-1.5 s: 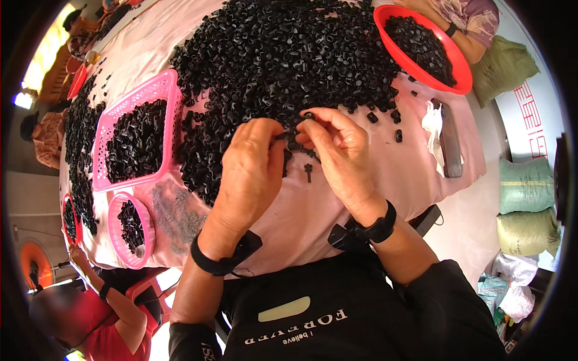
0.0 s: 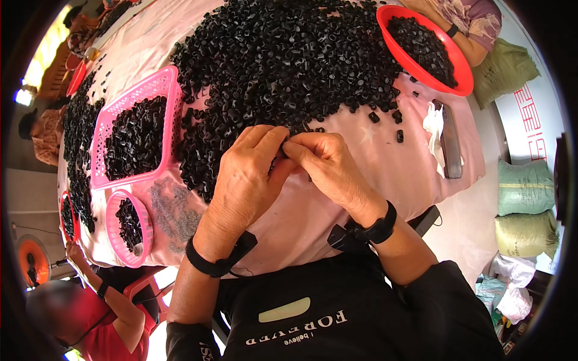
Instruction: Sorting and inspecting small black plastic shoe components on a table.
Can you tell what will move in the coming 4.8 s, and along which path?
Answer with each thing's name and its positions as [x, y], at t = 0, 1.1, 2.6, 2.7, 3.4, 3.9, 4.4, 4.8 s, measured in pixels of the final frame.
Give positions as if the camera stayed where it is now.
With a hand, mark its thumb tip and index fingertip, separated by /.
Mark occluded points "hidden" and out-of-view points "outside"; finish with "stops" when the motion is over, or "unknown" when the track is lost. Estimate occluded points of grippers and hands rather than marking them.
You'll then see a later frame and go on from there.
black plastic cord-lock housing: hidden hidden [288, 133] [288, 133] [282, 143] [280, 145] [278, 147] [269, 168]
left hand: [286, 161]/[283, 132] [269, 160]/[277, 143] [256, 191]/[263, 181] [257, 190]/[264, 180] [202, 222]/[202, 212] [207, 221]/[210, 213] [196, 216]/[202, 208] [222, 191]/[227, 185]
right hand: [283, 145]/[281, 156] [320, 112]/[309, 111] [287, 141]/[284, 133] [287, 141]/[284, 133] [282, 150]/[278, 144] [280, 152]/[276, 146] [279, 154]/[275, 149] [272, 169]/[269, 163]

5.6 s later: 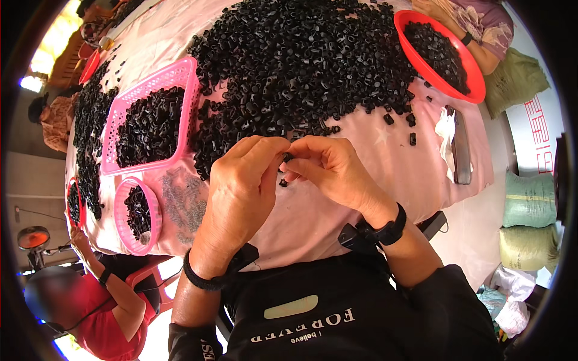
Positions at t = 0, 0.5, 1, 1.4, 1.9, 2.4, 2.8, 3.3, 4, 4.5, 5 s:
black plastic cord-lock housing: [287, 158] [289, 157] [295, 144] [296, 143] [289, 153] [291, 149] [291, 150] [293, 149] hidden hidden hidden
small black plastic plunger: [283, 183] [283, 183] [283, 183] [284, 173] [285, 159] [286, 144] [284, 151] hidden hidden hidden hidden
left hand: [274, 154]/[282, 146] [279, 152]/[285, 149] [275, 170]/[282, 163] [283, 188]/[289, 180] [270, 150]/[275, 142] [279, 148]/[282, 140] [286, 155]/[289, 139] [295, 163]/[293, 131] [193, 107]/[183, 87] [275, 156]/[282, 139] [271, 156]/[276, 145]
right hand: [287, 163]/[282, 157] [288, 163]/[283, 156] [295, 150]/[289, 146] [296, 148]/[291, 143] [289, 160]/[286, 155] [289, 155]/[284, 155] [294, 149]/[287, 153] [294, 149]/[289, 156] [324, 117]/[313, 127] [325, 118]/[315, 123] [312, 127]/[304, 131]

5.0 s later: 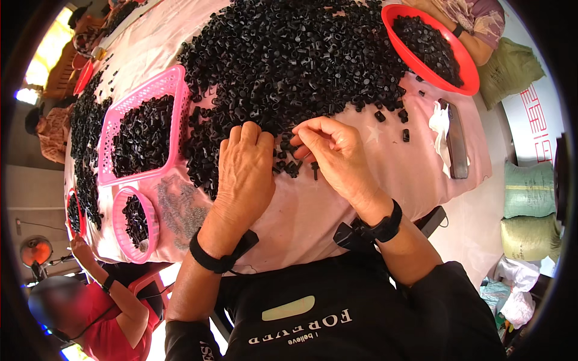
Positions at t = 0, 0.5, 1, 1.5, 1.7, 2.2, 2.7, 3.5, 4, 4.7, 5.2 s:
black plastic cord-lock housing: hidden [281, 151] [283, 156] [297, 134] [300, 132] [312, 118] [280, 176] [302, 135] [308, 126] [320, 111] [290, 145]
bunch of tiny metal springs: hidden hidden hidden [195, 224] [196, 221] [197, 204] [191, 200] [291, 155] [283, 155] stops
left hand: [262, 159]/[267, 148] [268, 159]/[276, 145] [239, 177]/[233, 163] [208, 255]/[176, 224] [209, 241]/[179, 212] [202, 216]/[192, 198] [190, 209]/[187, 195] [288, 170]/[293, 140] [270, 180]/[278, 160] [303, 176]/[305, 168] [274, 156]/[276, 153]
right hand: [300, 129]/[293, 133] [290, 143]/[286, 140] [291, 157]/[278, 150] [301, 137]/[289, 130] [303, 135]/[292, 128] [314, 122]/[304, 113] [283, 172]/[273, 178] [309, 132]/[295, 133] [312, 124]/[298, 123] [324, 113]/[312, 105] [289, 152]/[286, 141]

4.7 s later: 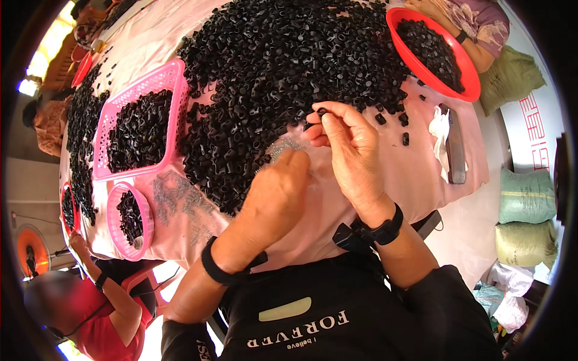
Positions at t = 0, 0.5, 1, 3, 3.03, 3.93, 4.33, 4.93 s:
black plastic cord-lock housing: [322, 112] [290, 145] [298, 139] [286, 156] [287, 155] [292, 138] [280, 154] [281, 155]
left hand: [302, 177]/[304, 168] [274, 155]/[276, 153] [280, 157]/[281, 152] [270, 157]/[273, 151] [271, 156]/[274, 150] [243, 171]/[250, 165] [252, 196]/[252, 187] [256, 179]/[259, 172]
right hand: [326, 114]/[314, 105] [289, 152]/[286, 141] [293, 146]/[292, 135] [283, 163]/[276, 155] [285, 164]/[279, 158] [291, 141]/[289, 142] [280, 161]/[280, 159] [281, 160]/[280, 158]

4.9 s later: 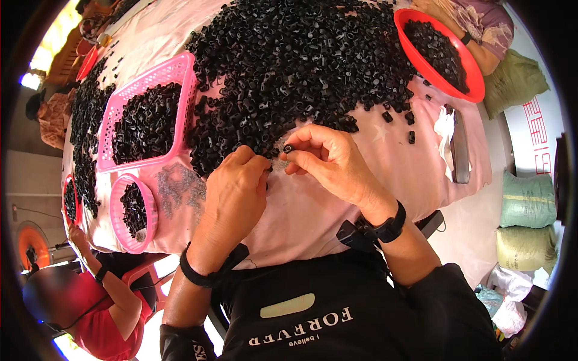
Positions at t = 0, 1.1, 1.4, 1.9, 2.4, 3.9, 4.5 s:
left hand: [262, 173]/[266, 166] [271, 156]/[283, 147] [274, 154]/[281, 141] [277, 148]/[290, 119] [288, 160]/[288, 122] [192, 118]/[175, 94] [269, 160]/[270, 149]
right hand: [288, 154]/[286, 152] [285, 163]/[282, 157] [286, 162]/[282, 156] [289, 148]/[281, 149] [292, 145]/[284, 148] [350, 105]/[340, 105] [330, 129]/[327, 116]

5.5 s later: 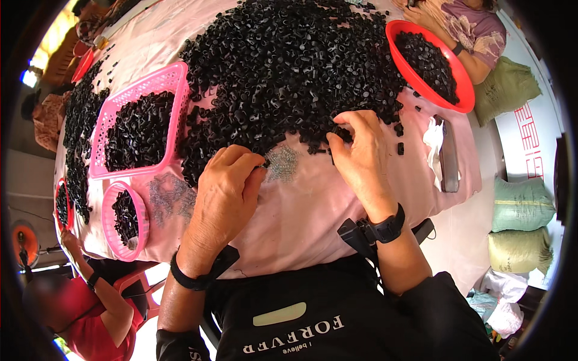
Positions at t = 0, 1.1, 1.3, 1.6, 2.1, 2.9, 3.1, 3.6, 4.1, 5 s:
black plastic cord-lock housing: [341, 133] [324, 143] [327, 142] [331, 141] [344, 129] [337, 134] [333, 135] [298, 169] [296, 173] [295, 175]
left hand: [258, 172]/[258, 164] [272, 174]/[276, 167] [280, 179]/[287, 174] [285, 179]/[294, 173] [270, 180]/[281, 172] [274, 184]/[281, 177] [273, 181]/[281, 175] [270, 181]/[276, 178] [278, 171]/[286, 164] [279, 176]/[299, 153]
right hand: [337, 132]/[341, 119] [316, 147]/[316, 139] [317, 145]/[315, 139] [318, 145]/[322, 136] [339, 131]/[330, 124] [336, 135]/[329, 131] [332, 138]/[325, 133] [303, 174]/[298, 165] [301, 178]/[293, 170] [301, 179]/[292, 171]

